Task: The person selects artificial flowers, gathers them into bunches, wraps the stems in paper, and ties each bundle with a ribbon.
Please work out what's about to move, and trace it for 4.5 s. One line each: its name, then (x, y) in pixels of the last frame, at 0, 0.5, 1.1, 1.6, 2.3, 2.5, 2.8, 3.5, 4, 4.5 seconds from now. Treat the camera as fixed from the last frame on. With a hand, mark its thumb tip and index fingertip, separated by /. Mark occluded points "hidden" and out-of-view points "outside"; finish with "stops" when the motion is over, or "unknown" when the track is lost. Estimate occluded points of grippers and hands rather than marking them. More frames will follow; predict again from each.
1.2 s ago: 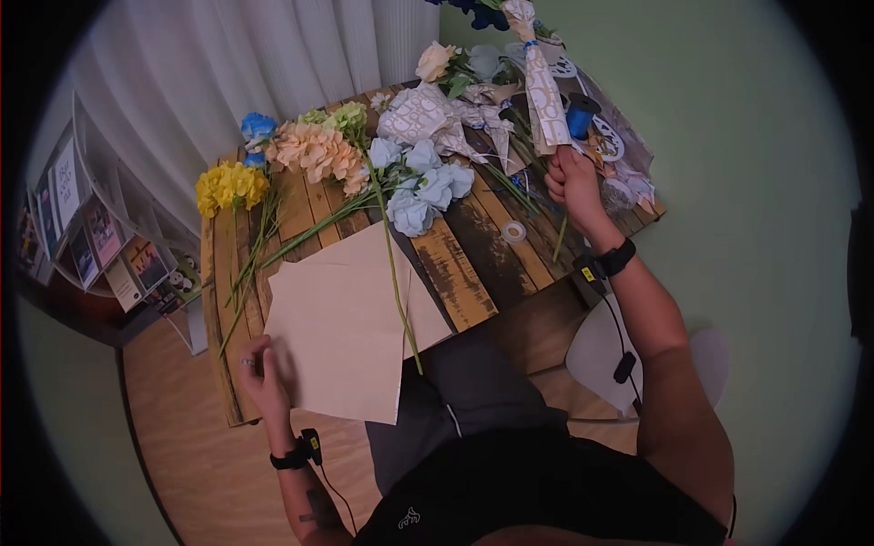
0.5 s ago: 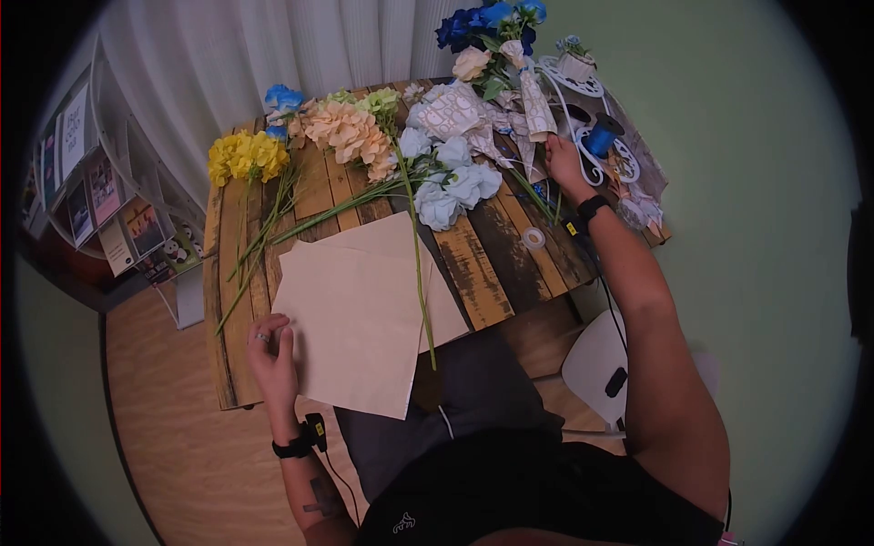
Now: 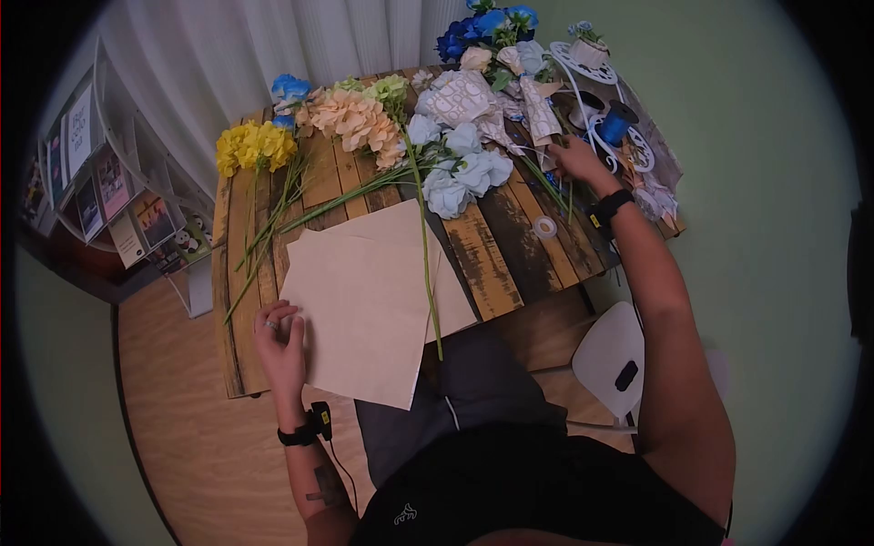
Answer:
stack of beige paper sheets: (369, 306) (364, 306) (342, 290) (350, 318) (355, 286) (377, 288) (376, 292) (375, 303) (369, 290) (373, 310)
long-stemmed green flower: (421, 203) (421, 203) (483, 203) (470, 167) stops
left hand: (296, 321)/(296, 314) (307, 324)/(295, 305) (293, 321)/(259, 299) (309, 340)/(268, 315) (320, 332)/(270, 303) (355, 337)/(293, 296) (318, 338)/(302, 318) (304, 344)/(303, 339) (307, 312)/(294, 298) (312, 310)/(290, 290)
right hand: (550, 145)/(558, 149) (427, 317)/(414, 300) (453, 309)/(455, 273) (428, 332)/(425, 298) (447, 297)/(453, 250) (455, 272)/(446, 250) (456, 272)/(449, 275) (441, 273)/(449, 282) (587, 308)/(451, 311) (673, 354)/(580, 415)

